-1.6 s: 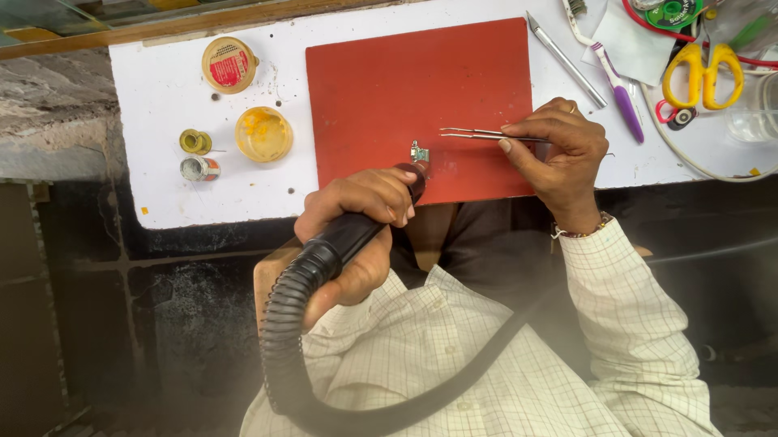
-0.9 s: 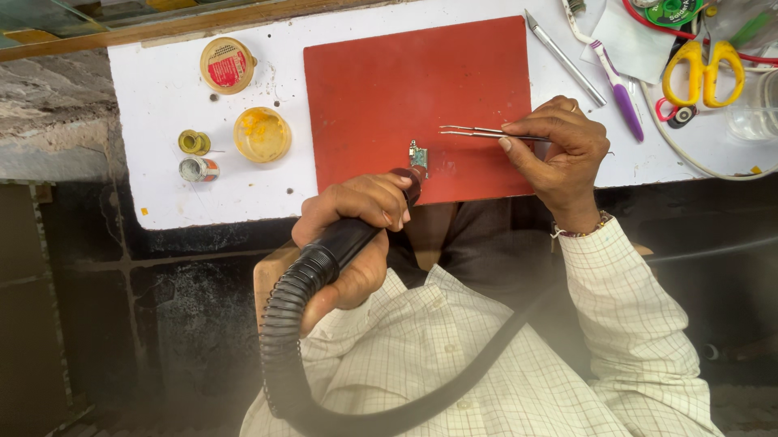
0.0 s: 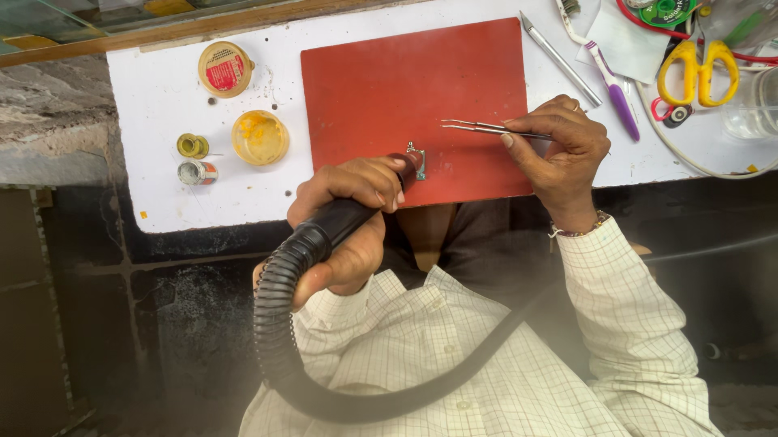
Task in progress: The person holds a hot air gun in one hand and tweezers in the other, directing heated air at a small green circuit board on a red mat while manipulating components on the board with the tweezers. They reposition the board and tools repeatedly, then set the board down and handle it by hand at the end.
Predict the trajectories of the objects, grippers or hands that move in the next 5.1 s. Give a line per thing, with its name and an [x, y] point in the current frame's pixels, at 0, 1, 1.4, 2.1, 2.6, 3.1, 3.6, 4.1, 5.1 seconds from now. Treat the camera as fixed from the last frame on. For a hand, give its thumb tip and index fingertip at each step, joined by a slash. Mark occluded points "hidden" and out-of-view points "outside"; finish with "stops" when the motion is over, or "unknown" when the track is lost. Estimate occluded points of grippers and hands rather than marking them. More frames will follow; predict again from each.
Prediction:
black hot air gun with hose: [339, 218] [336, 234] [332, 221] [339, 219] [335, 236] [332, 234] [332, 233] [332, 234] [328, 240]
metal tweezers: [490, 127] [486, 132] [483, 134] [472, 149] [478, 150] [476, 148] [476, 149] [477, 149] [481, 157]
left hand: [293, 304]/[369, 197] [290, 320]/[366, 215] [288, 306]/[361, 199] [289, 312]/[367, 200] [270, 345]/[366, 217] [263, 342]/[362, 216] [261, 343]/[363, 216] [262, 342]/[363, 216] [259, 353]/[361, 219]
right hand: [505, 133]/[512, 125] [500, 138]/[507, 130] [499, 139]/[506, 132] [486, 150]/[489, 144] [492, 152]/[495, 147] [490, 152]/[492, 146] [489, 151]/[492, 144] [488, 152]/[491, 145] [493, 159]/[498, 156]

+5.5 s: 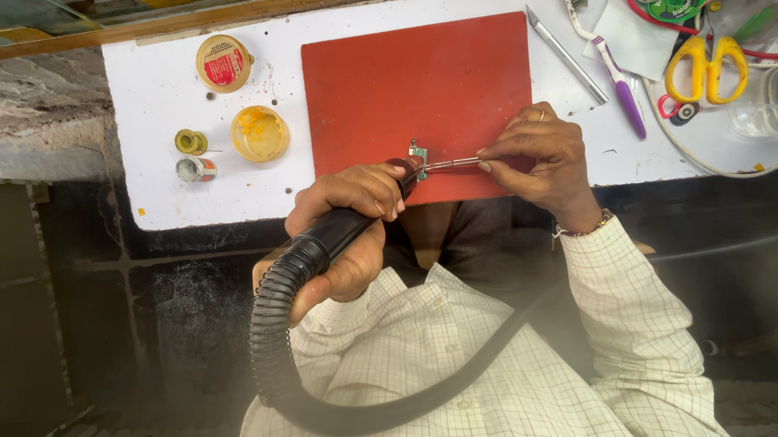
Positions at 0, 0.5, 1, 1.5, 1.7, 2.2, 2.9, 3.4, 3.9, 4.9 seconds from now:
black hot air gun with hose: [339, 227] [341, 227] [341, 226] [337, 224] [346, 208] [353, 218] [356, 227] [350, 219] [349, 211] [350, 222]
metal tweezers: [472, 160] [473, 158] [475, 151] [474, 144] [473, 146] [473, 148] stops
left hand: [280, 329]/[368, 210] [283, 328]/[368, 211] [284, 326]/[369, 207] [280, 321]/[365, 203] [301, 293]/[372, 190] [308, 298]/[377, 202] [307, 309]/[377, 212] [308, 295]/[375, 202] [306, 290]/[372, 193] [301, 308]/[376, 203]
right hand: [483, 164]/[486, 157] [482, 163]/[487, 156] [486, 153]/[491, 150] [486, 150]/[490, 142] [484, 150]/[488, 142] [485, 153]/[488, 145] stops

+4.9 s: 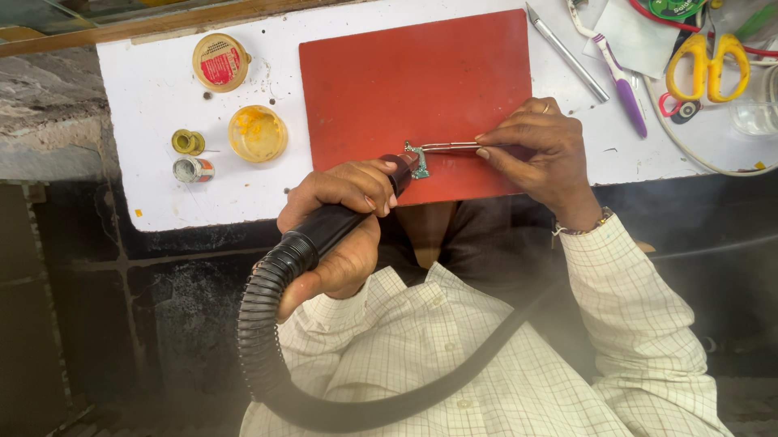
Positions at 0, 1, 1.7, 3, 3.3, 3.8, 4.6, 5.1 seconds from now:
left hand: [272, 324]/[359, 203] [279, 321]/[358, 205] [276, 330]/[362, 209] [275, 327]/[364, 207] [282, 333]/[366, 213] [288, 305]/[364, 197] [288, 302]/[364, 193] [277, 325]/[362, 210]

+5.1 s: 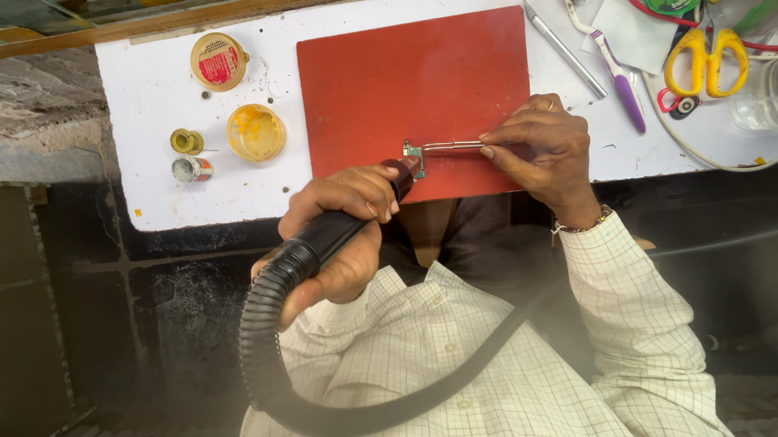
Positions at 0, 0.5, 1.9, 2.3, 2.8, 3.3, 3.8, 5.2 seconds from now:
black hot air gun with hose: [331, 232] [331, 231] [328, 216] [330, 233] [327, 235] [328, 233] [328, 233] [326, 224]
left hand: [272, 332]/[360, 213] [275, 319]/[361, 210] [277, 307]/[357, 194] [267, 328]/[358, 212] [265, 333]/[356, 214] [265, 332]/[356, 213] [267, 332]/[357, 213] [268, 326]/[355, 203]

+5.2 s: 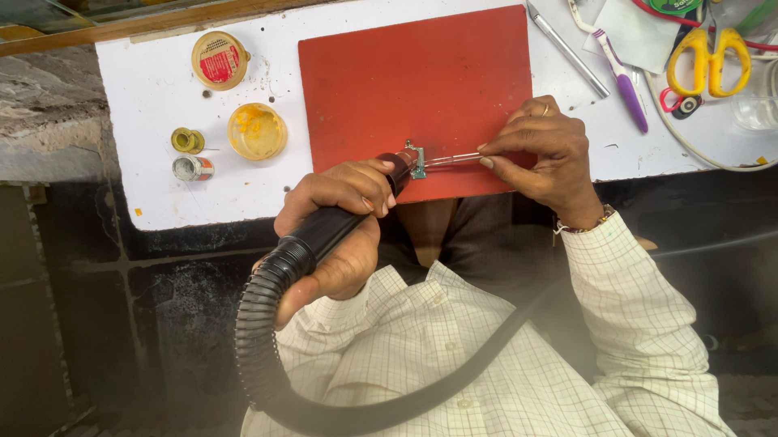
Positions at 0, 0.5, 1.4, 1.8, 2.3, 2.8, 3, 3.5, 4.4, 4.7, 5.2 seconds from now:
left hand: [270, 330]/[355, 207] [276, 333]/[359, 214] [277, 331]/[362, 213] [278, 331]/[362, 212] [280, 329]/[361, 212] [280, 328]/[362, 210] [285, 324]/[362, 212] [280, 331]/[362, 213] [284, 322]/[361, 213] [285, 321]/[362, 212] [280, 329]/[361, 213]

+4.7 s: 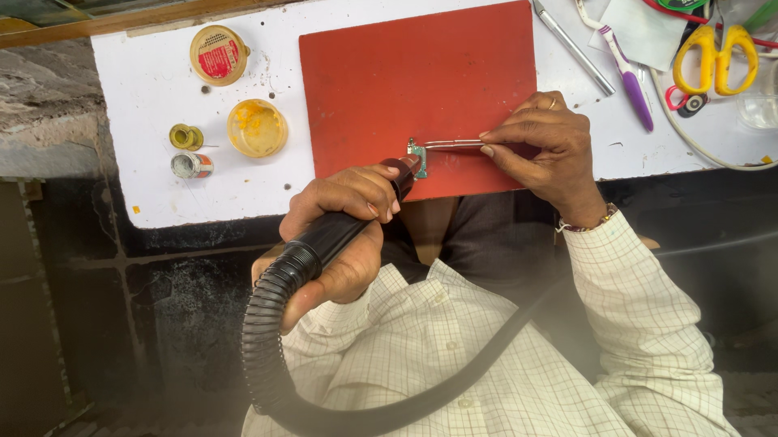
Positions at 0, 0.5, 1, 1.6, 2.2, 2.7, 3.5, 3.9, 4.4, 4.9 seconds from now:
metal tweezers: [473, 143] [473, 143] [474, 143] [474, 143] [474, 146] [474, 145] [482, 144] [469, 159] stops
right hand: [484, 146]/[490, 143] [484, 146]/[490, 143] [485, 147]/[491, 142] [485, 147]/[490, 143] [485, 149]/[491, 144] [484, 149]/[490, 142] [495, 144]/[500, 139] [482, 160]/[487, 157] [480, 156]/[485, 154] [475, 159]/[480, 156]

